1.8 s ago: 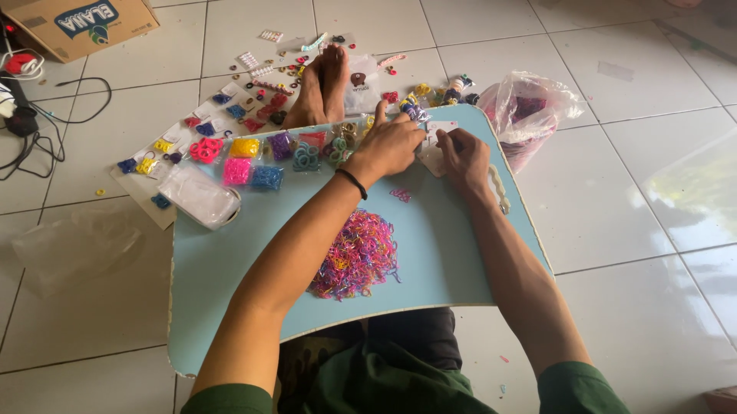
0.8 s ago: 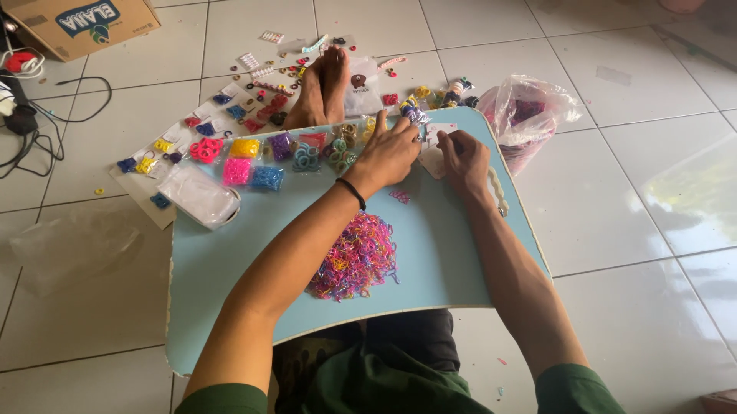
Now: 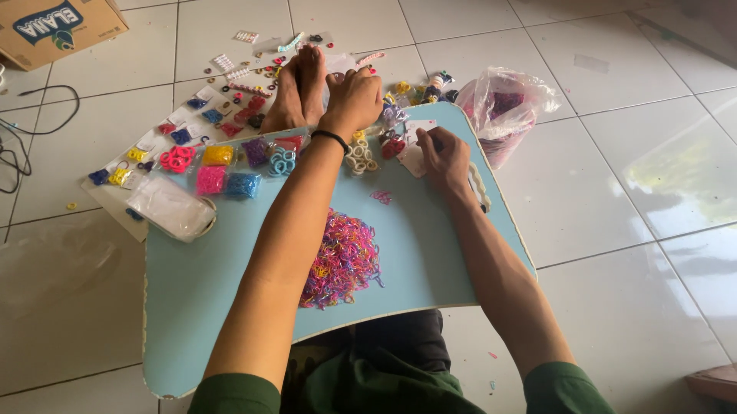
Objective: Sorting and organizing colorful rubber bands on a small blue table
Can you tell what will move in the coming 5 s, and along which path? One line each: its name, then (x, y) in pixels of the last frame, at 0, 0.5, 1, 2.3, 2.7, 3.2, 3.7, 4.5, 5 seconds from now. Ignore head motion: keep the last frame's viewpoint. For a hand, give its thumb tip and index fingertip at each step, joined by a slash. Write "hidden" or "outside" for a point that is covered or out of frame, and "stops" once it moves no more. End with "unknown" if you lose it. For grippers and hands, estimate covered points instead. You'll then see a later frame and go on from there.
stack of clear plastic bags: (169, 208) (169, 208) (169, 208) (159, 211) (159, 210) (161, 216) (167, 224) stops
left hand: (371, 94)/(375, 100) (395, 134)/(403, 93) (374, 111)/(375, 71) (197, 237)/(176, 215) (188, 237)/(175, 214) (186, 247)/(179, 223) (195, 197)/(189, 175) (214, 179)/(211, 153) (214, 171)/(208, 150)
right hand: (420, 131)/(420, 146) (419, 129)/(419, 141) (397, 149)/(400, 140) (367, 171)/(385, 178) (370, 168)/(384, 175) (372, 167)/(385, 173) stops

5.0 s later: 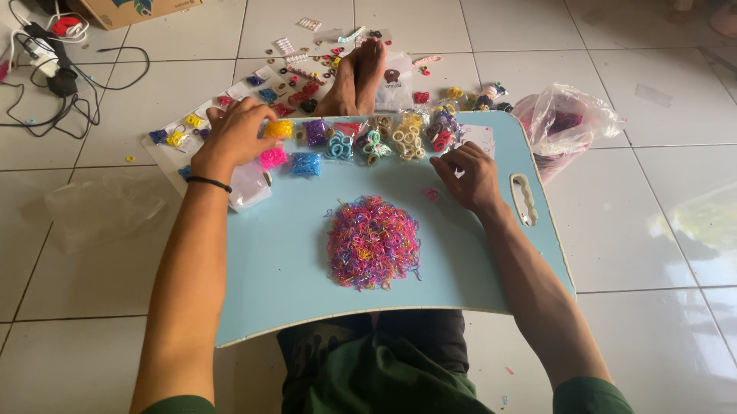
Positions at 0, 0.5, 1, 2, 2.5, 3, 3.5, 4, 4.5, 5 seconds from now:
packet of pink rubber bands: (273, 158) (274, 145) (273, 133) hidden hidden hidden hidden (270, 150) (266, 141) (266, 143)
packet of blue rubber bands: (305, 164) (305, 164) (305, 164) (308, 165) (309, 141) (307, 137) stops
left hand: (277, 142)/(275, 122) (276, 158)/(275, 137) (277, 145)/(277, 125) (303, 179)/(307, 152) (309, 156)/(305, 125) (318, 157)/(318, 118) (315, 155)/(309, 112) (266, 154)/(267, 138) (266, 147)/(269, 127) (268, 131)/(263, 97)

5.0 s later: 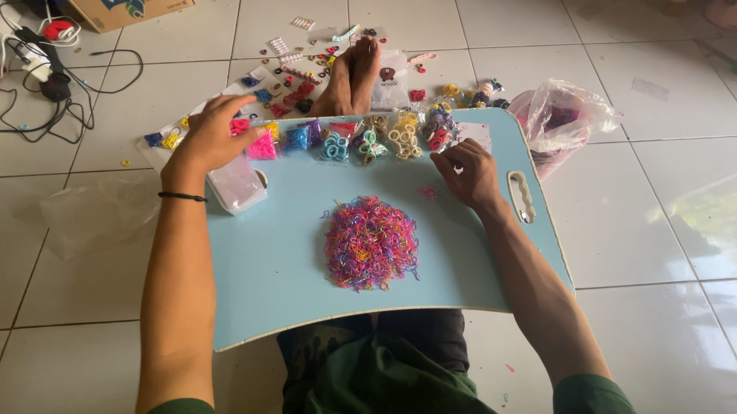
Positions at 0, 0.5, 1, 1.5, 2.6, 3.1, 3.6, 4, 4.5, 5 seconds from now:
left hand: (261, 133)/(256, 99) (336, 240)/(340, 211) (400, 270)/(367, 208) (400, 279)/(402, 217) (357, 197)/(374, 192) (350, 189)/(370, 189) (341, 182)/(365, 186) stops
right hand: (435, 154)/(442, 164) (434, 155)/(443, 165) (434, 156)/(443, 165) (433, 155)/(443, 164) (407, 183)/(409, 185) (408, 174)/(407, 180) (393, 188)/(389, 197) (408, 199)/(402, 189) (404, 201)/(398, 197) (399, 208)/(398, 203)

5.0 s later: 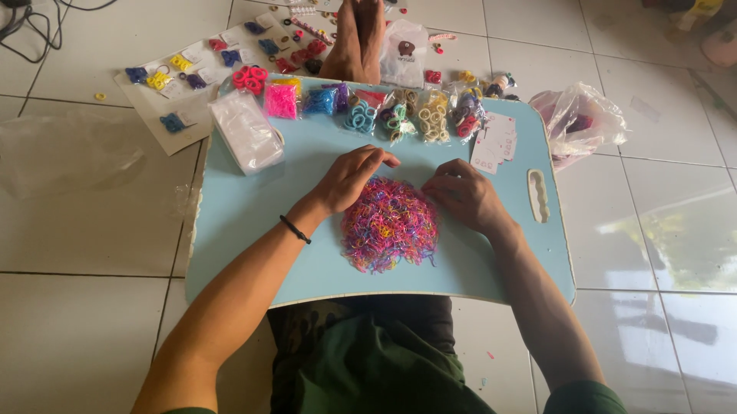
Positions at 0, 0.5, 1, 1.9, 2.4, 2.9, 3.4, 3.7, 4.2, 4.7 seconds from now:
left hand: (379, 151)/(399, 165) (380, 152)/(400, 164) (379, 152)/(400, 164) (381, 152)/(400, 163) (380, 151)/(400, 163) (382, 155)/(401, 166) (382, 155)/(401, 167) (382, 155)/(401, 166) (359, 135)/(378, 143) (338, 177)/(365, 179)
right hand: (428, 191)/(427, 186) (452, 170)/(453, 168) (446, 187)/(426, 181) (461, 182)/(447, 176) (443, 199)/(424, 193) (453, 203)/(440, 201) (439, 207)/(435, 202) (439, 193)/(438, 189) (450, 174)/(452, 172) (450, 174)/(450, 169)

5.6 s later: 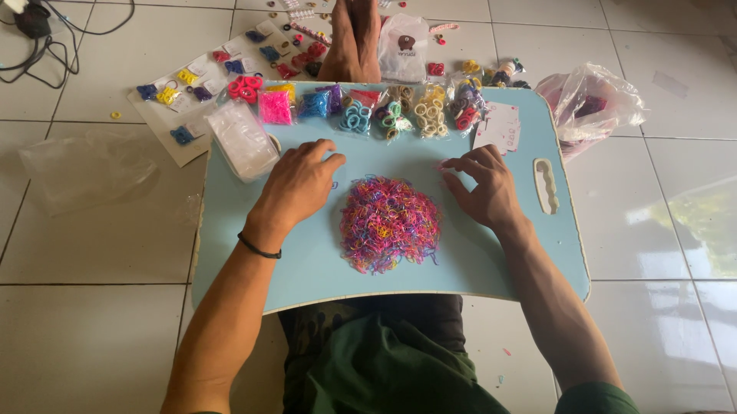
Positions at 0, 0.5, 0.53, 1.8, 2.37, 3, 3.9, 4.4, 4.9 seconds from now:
left hand: (324, 172)/(336, 167) (333, 180)/(360, 178) (333, 180)/(360, 177) (346, 181)/(369, 177) (340, 169)/(343, 167) (328, 191)/(353, 207) (332, 200)/(340, 199) (349, 205)/(347, 202) (330, 163)/(325, 163)
right hand: (443, 174)/(444, 166) (439, 191)/(426, 181) (439, 190)/(427, 180) (439, 186)/(430, 173) stops

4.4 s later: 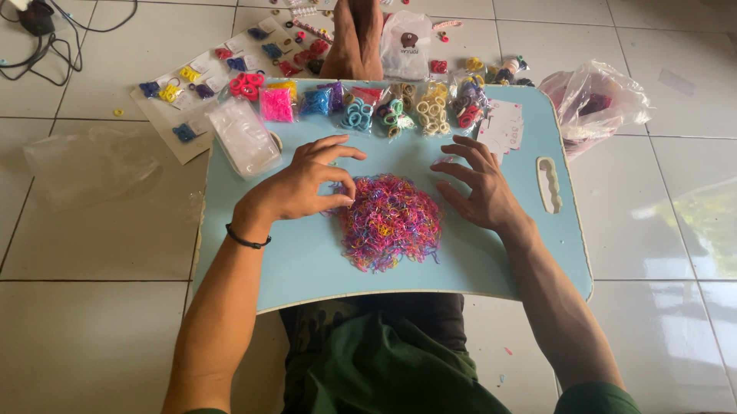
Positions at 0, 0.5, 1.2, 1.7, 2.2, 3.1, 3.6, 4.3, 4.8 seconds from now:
left hand: (351, 202)/(349, 199) (332, 160)/(327, 160) (329, 163)/(328, 154) (340, 192)/(331, 188) (338, 197)/(335, 195) (339, 184)/(335, 180) (335, 207)/(335, 199) (341, 194)/(344, 194) (331, 177)/(336, 173)

